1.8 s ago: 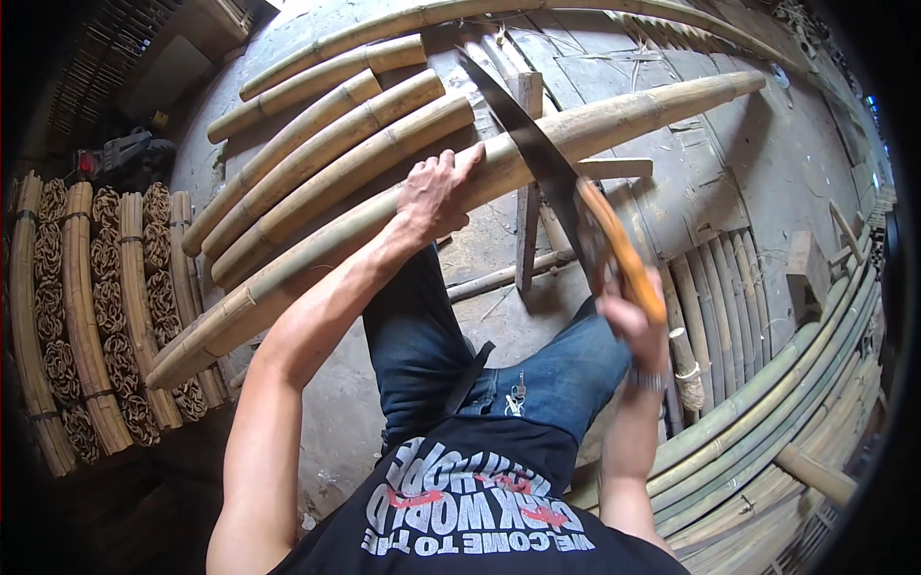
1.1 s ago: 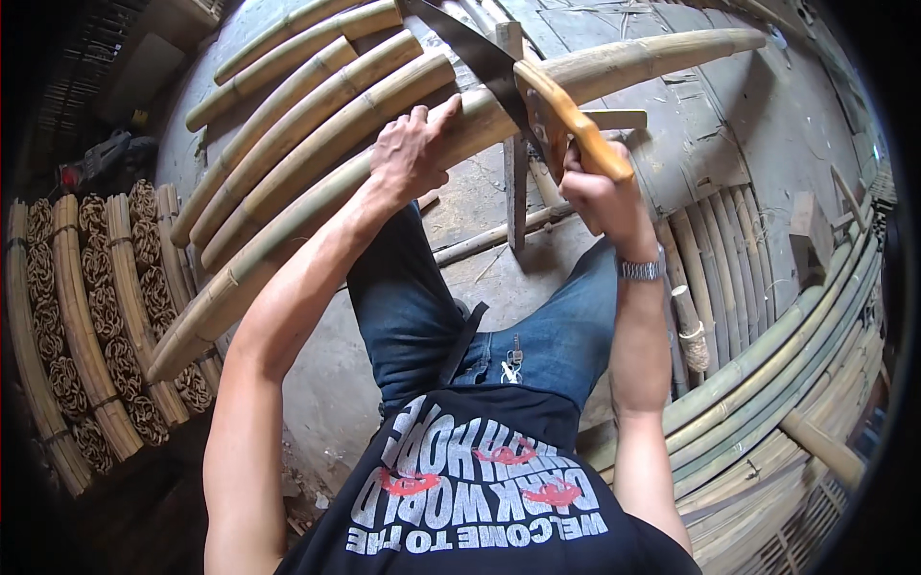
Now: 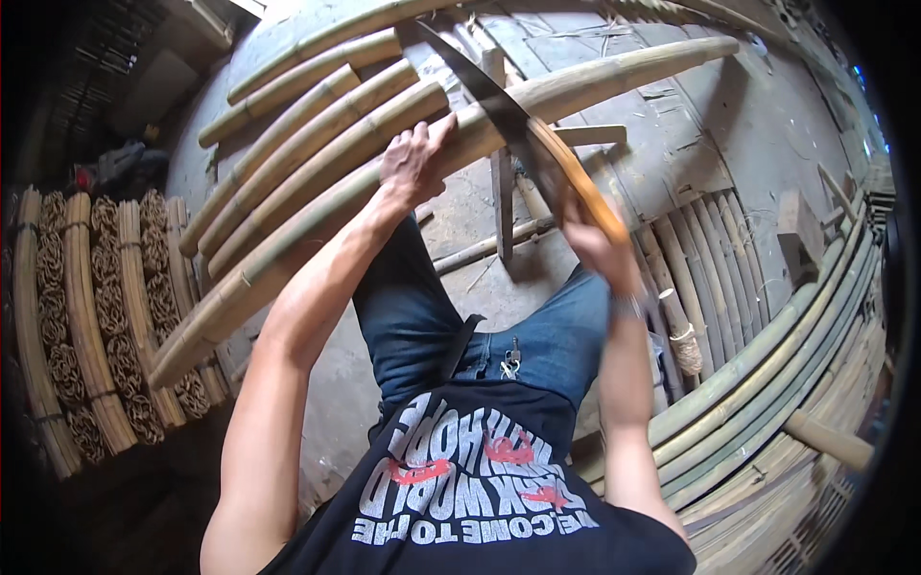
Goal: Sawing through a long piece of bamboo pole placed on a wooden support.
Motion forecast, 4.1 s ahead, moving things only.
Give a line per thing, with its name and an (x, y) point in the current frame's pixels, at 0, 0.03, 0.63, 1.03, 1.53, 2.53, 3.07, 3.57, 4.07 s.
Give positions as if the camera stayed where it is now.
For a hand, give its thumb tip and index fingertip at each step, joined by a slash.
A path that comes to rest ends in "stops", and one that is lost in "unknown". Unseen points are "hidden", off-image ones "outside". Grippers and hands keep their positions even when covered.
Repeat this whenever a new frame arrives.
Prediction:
hand saw with orange wooden handle: (525, 137) (519, 120) (503, 105) (579, 235) (559, 220) (578, 169) (555, 184) (529, 129) (588, 206)
thin split bamboo strip: (302, 224) (305, 219) (299, 219) (296, 209) (290, 214) (308, 202) (302, 206) (303, 208) (296, 202)
left hand: (435, 176)/(455, 111) (434, 176)/(453, 111) (437, 171)/(460, 108) (431, 170)/(451, 108) (436, 169)/(439, 112) (444, 162)/(449, 109) stops
right hand: (566, 230)/(573, 227) (556, 216)/(565, 213) (553, 195)/(565, 193) (608, 353)/(612, 335) (586, 332)/(600, 326) (593, 299)/(592, 282) (606, 290)/(599, 281) (572, 229)/(583, 229) (629, 315)/(635, 280)

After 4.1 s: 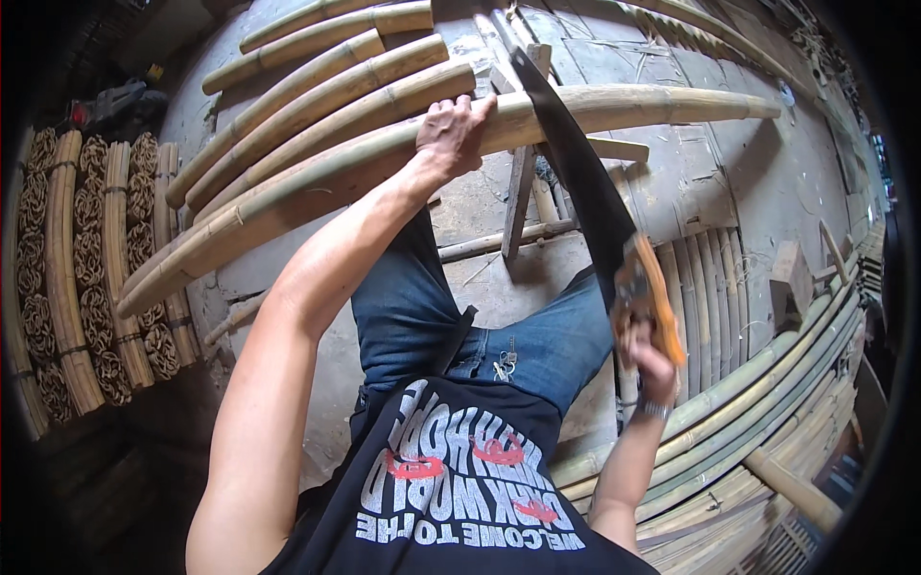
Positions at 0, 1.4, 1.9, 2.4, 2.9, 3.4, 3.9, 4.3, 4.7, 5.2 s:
hand saw with orange wooden handle: (607, 223) (552, 119) (557, 131) (551, 114) (551, 110) (560, 134) (554, 133) (595, 235) (564, 143) (596, 121)
long thick bamboo pole: (453, 137) (472, 126) (472, 129) (483, 118) (477, 120) (481, 119) (475, 110) (486, 114) (492, 115) (486, 133)
thin split bamboo strip: (302, 172) (319, 164) (317, 172) (332, 151) (318, 158) (316, 157) (315, 150) (334, 132) (333, 139) (323, 174)
left hand: (468, 149)/(491, 96) (462, 153)/(474, 98) (467, 153)/(474, 100) (465, 144)/(475, 95) (468, 149)/(481, 96) (476, 147)/(485, 98) (477, 147)/(482, 95) (485, 143)/(494, 91) (478, 144)/(482, 93) (497, 163)/(491, 108)
right hand: (632, 337)/(642, 303) (577, 225)/(591, 229) (579, 239)/(593, 242) (571, 219)/(585, 224) (569, 218)/(583, 225) (569, 255)/(585, 260) (572, 261)/(582, 258) (594, 353)/(606, 354) (566, 246)/(574, 244) (624, 156)/(626, 177)

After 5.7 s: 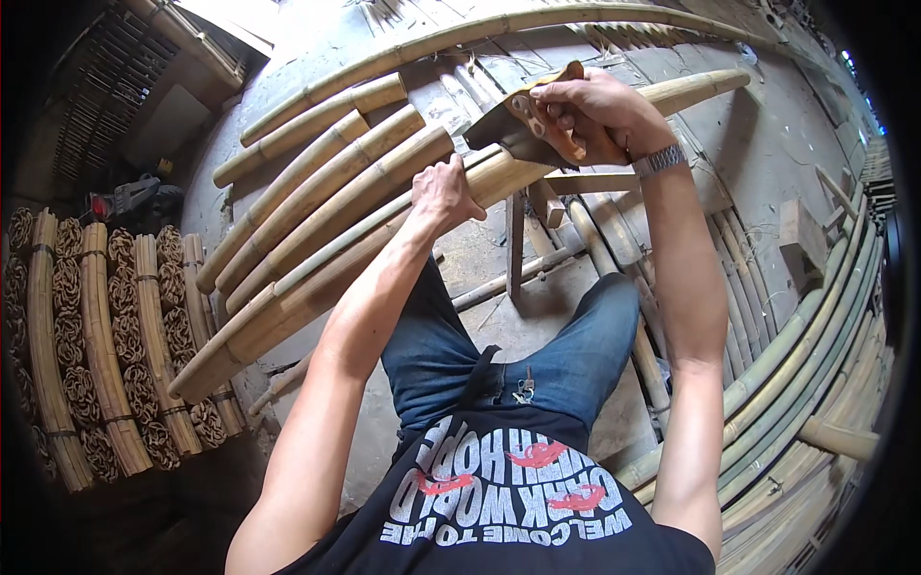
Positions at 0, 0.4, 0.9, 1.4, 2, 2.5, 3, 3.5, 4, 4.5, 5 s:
hand saw with orange wooden handle: (521, 126) (505, 129) (543, 176) (543, 183) (545, 186) (546, 192) (549, 192) (552, 194) (549, 198) (554, 199) (548, 191)
long thick bamboo pole: (468, 187) (470, 191) (462, 192) (460, 178) (454, 179) (454, 179) (444, 190) (464, 177) (469, 176) (469, 176) (460, 180)
thin split bamboo strip: (328, 253) (333, 262) (335, 251) (383, 246) (384, 255) (352, 266) (324, 215) (345, 198) (274, 292) (340, 354) hidden
left hand: (480, 211)/(456, 169) (482, 216)/(459, 171) (490, 202)/(478, 155) (409, 222)/(398, 180) (404, 256)/(395, 236) (370, 247)/(358, 256) (372, 190)/(366, 199) (402, 169)/(385, 187) (248, 286)/(249, 317) (327, 359)/(326, 368) (488, 207)/(473, 136)
right hand: (540, 81)/(544, 98) (525, 108)/(533, 122) (572, 251)/(577, 259) (563, 259)/(568, 267) (563, 263)/(569, 273) (565, 266)/(572, 272) (566, 270)/(570, 276) stops

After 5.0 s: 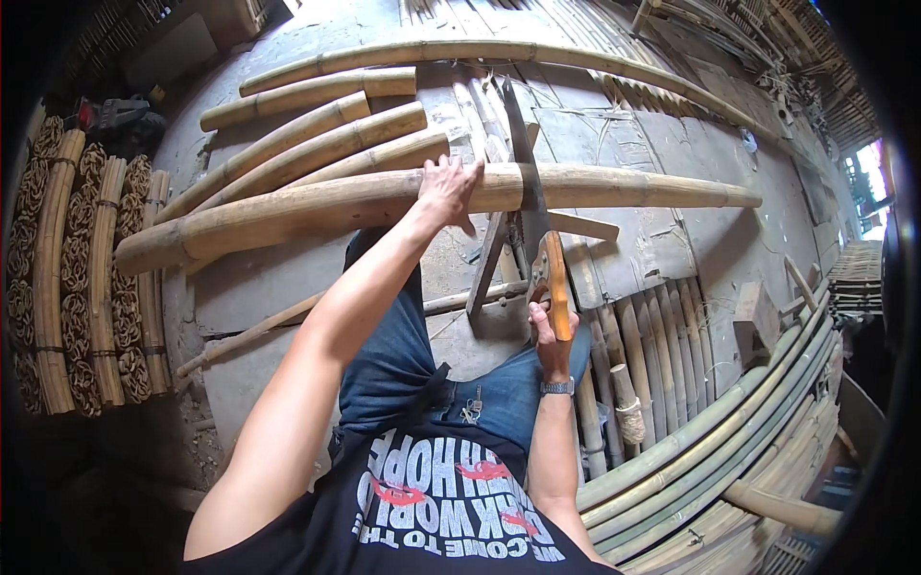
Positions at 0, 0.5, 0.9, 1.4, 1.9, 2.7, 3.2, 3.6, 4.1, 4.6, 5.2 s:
hand saw with orange wooden handle: (538, 223) (531, 235) (529, 224) (529, 215) (532, 207) (560, 337) (550, 226) (575, 253) (559, 251) (567, 225) (706, 70)
long thick bamboo pole: (453, 190) (468, 196) (458, 190) (454, 194) (453, 196) (490, 198) (481, 196) (492, 215) (502, 210) (494, 224) (513, 257)
left hand: (473, 223)/(479, 152) (462, 226)/(466, 172) (463, 215)/(462, 168) (462, 216)/(457, 177) (469, 223)/(463, 173) (483, 219)/(483, 179) (488, 232)/(475, 180) (506, 237)/(502, 198) (488, 238)/(477, 192) (488, 257)/(467, 210) (524, 294)/(515, 230)
right hand: (531, 301)/(534, 310) (535, 310)/(539, 323) (527, 301)/(531, 312) (526, 294)/(528, 306) (543, 276)/(545, 286) (549, 426)/(551, 436) (553, 303)/(556, 315) (559, 329)/(562, 339) (576, 330)/(581, 335) (611, 283)/(611, 280) (736, 31)/(727, 41)

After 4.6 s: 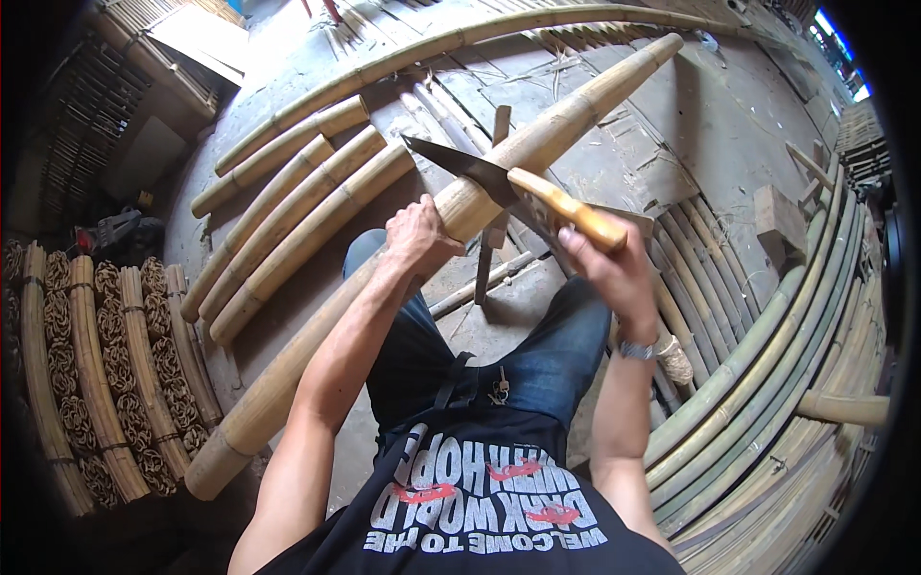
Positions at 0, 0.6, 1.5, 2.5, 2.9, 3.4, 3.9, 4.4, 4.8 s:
hand saw with orange wooden handle: (511, 190) outside (634, 282) (634, 282) (653, 290) (635, 282) (664, 287) (476, 197) (478, 210)
long thick bamboo pole: (458, 213) (487, 238) (425, 145) (385, 169) (447, 189) (434, 194) (416, 211) (423, 205) (409, 214)
wooden cross-legged support: (492, 233) (492, 233) (492, 233) (470, 207) (474, 218) stops
left hand: (461, 246)/(428, 210) (509, 269)/(479, 211) (410, 200)/(406, 118) (357, 222)/(359, 141) (418, 229)/(421, 167) (412, 233)/(414, 175) (417, 241)/(400, 183) stops
right hand: (565, 231)/(568, 228) outside (566, 264)/(596, 245) (540, 211)/(536, 208) (605, 335)/(616, 328) (612, 332)/(610, 330) (637, 337)/(642, 337) (531, 286)/(532, 292) (539, 298)/(537, 295)

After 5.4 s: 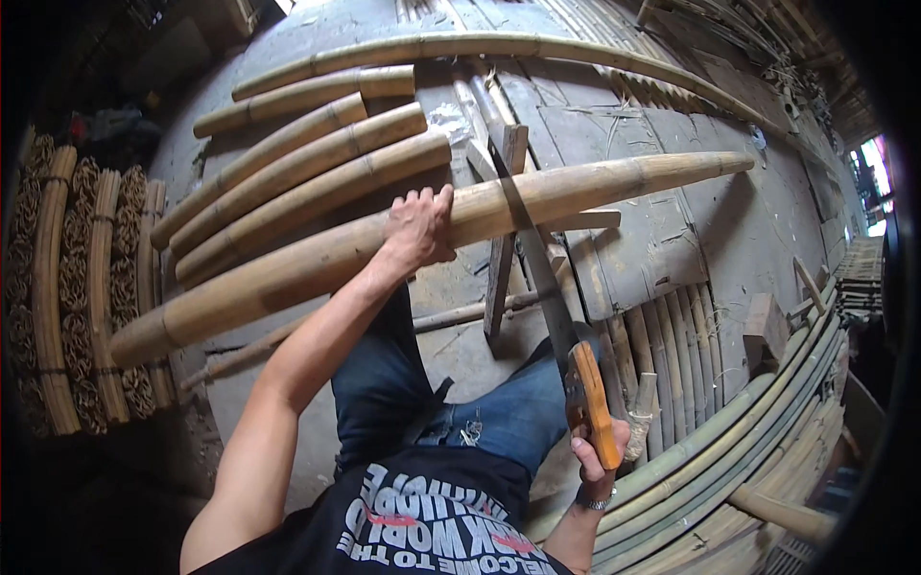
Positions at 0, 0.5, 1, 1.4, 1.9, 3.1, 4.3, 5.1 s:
hand saw with orange wooden handle: (564, 331) (582, 327) (574, 303) (553, 304) (532, 215) (517, 192) (562, 386) (516, 204)
left hand: (448, 251)/(447, 190) (448, 250)/(449, 189) (449, 248)/(449, 188) (453, 237)/(451, 190) (455, 236)/(452, 190) (458, 239)/(453, 193) (471, 246)/(463, 197) (467, 243)/(458, 199)
right hand: (577, 439)/(585, 438) (606, 431)/(617, 410) (605, 377)/(611, 375) (555, 396)/(564, 401) (541, 301)/(549, 304) (529, 266)/(537, 271) (539, 499)/(560, 502) (534, 279)/(543, 283)

